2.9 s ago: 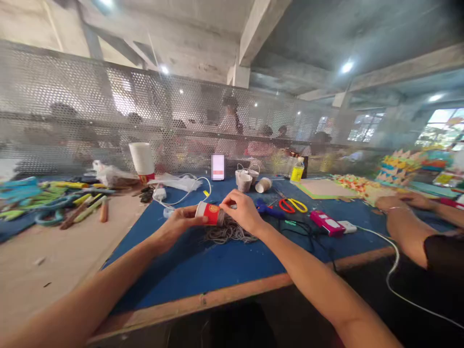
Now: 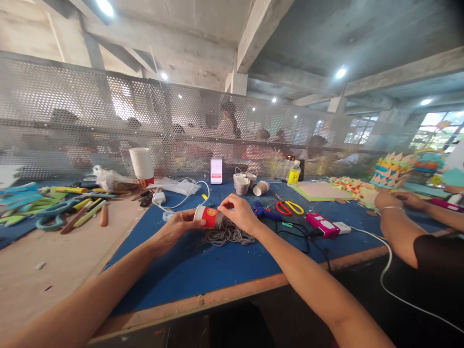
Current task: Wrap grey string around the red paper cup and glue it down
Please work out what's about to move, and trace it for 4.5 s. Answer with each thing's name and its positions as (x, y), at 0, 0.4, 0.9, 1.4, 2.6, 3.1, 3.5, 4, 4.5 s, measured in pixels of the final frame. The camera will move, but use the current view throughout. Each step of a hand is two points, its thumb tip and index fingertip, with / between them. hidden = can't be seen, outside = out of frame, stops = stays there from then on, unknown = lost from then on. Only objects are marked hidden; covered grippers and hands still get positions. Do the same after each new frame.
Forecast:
red paper cup: (208, 217) (206, 211) (205, 207) (203, 207) (196, 202) stops
grey string: (228, 234) (226, 231) (225, 232) (224, 233) (221, 234) (221, 233) (222, 228) stops
blue hot glue gun: (265, 213) (265, 213) (265, 213) (265, 213) (265, 213) (265, 213) (265, 213) (265, 211) (262, 190)
left hand: (208, 222)/(213, 215) (205, 217)/(209, 210) (202, 210)/(206, 208) (200, 211)/(204, 208) (195, 206)/(198, 203) stops
right hand: (219, 208)/(221, 210) (224, 198)/(225, 203) (217, 209)/(219, 211) (222, 207)/(219, 200) (216, 212)/(225, 220) (216, 211)/(220, 212) (264, 190)/(262, 191) (267, 217)/(265, 209) (258, 194)/(258, 187)

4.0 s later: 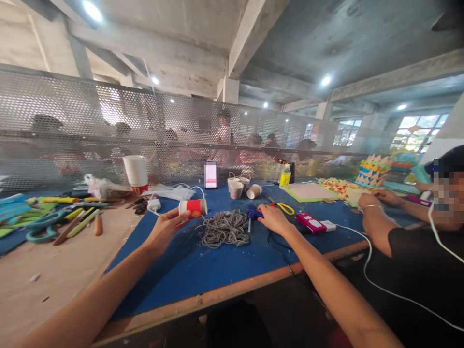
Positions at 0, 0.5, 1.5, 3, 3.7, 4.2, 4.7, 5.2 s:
blue hot glue gun: (258, 214) (254, 193) (218, 214) stops
right hand: (260, 219)/(259, 211) (250, 198)/(251, 191) (218, 217)/(221, 217) stops

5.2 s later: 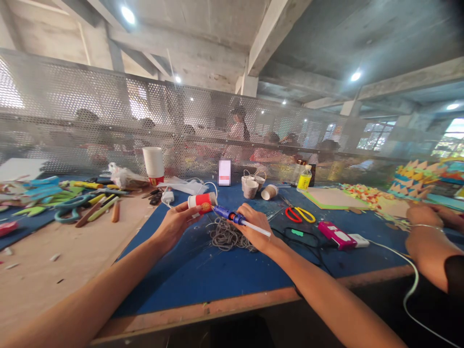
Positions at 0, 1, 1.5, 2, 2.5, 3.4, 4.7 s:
blue hot glue gun: (231, 216) (233, 214) (234, 212) (236, 212) (235, 212) (256, 200) (280, 218)
left hand: (202, 207)/(203, 202) (206, 210)/(208, 203) (208, 210)/(212, 205) (209, 212)/(212, 207) (209, 211)/(211, 206) (204, 209)/(206, 204) (203, 208)/(204, 203)
right hand: (231, 220)/(237, 219) (233, 218)/(240, 217) (233, 217)/(240, 217) (232, 216)/(241, 216) (231, 217)/(240, 217) (254, 209)/(254, 204) (231, 221)/(233, 210)

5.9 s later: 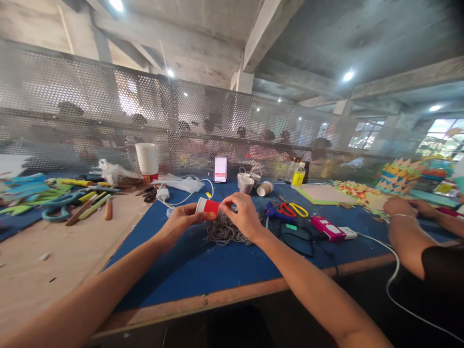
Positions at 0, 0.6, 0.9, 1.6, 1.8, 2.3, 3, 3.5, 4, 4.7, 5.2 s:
left hand: (211, 214)/(214, 209) (212, 217)/(215, 212) (212, 218)/(215, 212) (212, 218)/(216, 211) (212, 218)/(216, 212) (212, 220)/(217, 212) (212, 220)/(217, 212) (214, 222)/(218, 215) stops

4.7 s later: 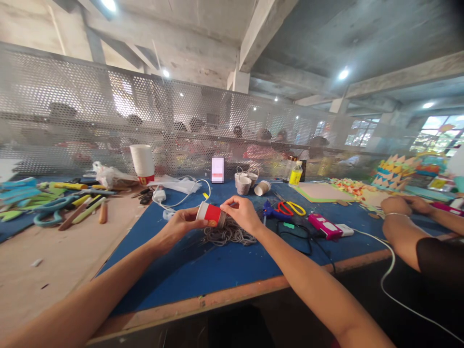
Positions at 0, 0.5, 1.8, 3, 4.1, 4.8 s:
red paper cup: (212, 214) (212, 215) (212, 215) (212, 216) (208, 209) (203, 208)
left hand: (212, 223)/(216, 216) (212, 224)/(216, 217) (212, 226)/(218, 216) (212, 226)/(217, 217) (207, 216)/(211, 210) (205, 213)/(208, 210)
right hand: (221, 206)/(223, 209) (222, 207)/(224, 209) (221, 206)/(224, 209) (221, 207)/(224, 210) (225, 197)/(223, 204) (220, 207)/(221, 207)

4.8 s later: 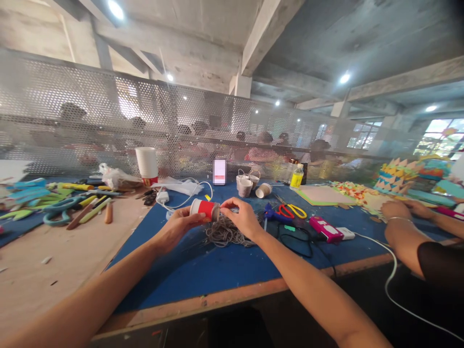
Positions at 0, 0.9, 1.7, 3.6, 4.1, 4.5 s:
right hand: (222, 209)/(223, 208) (243, 202)/(236, 202) (212, 210)/(216, 206) (209, 216)/(209, 216) stops

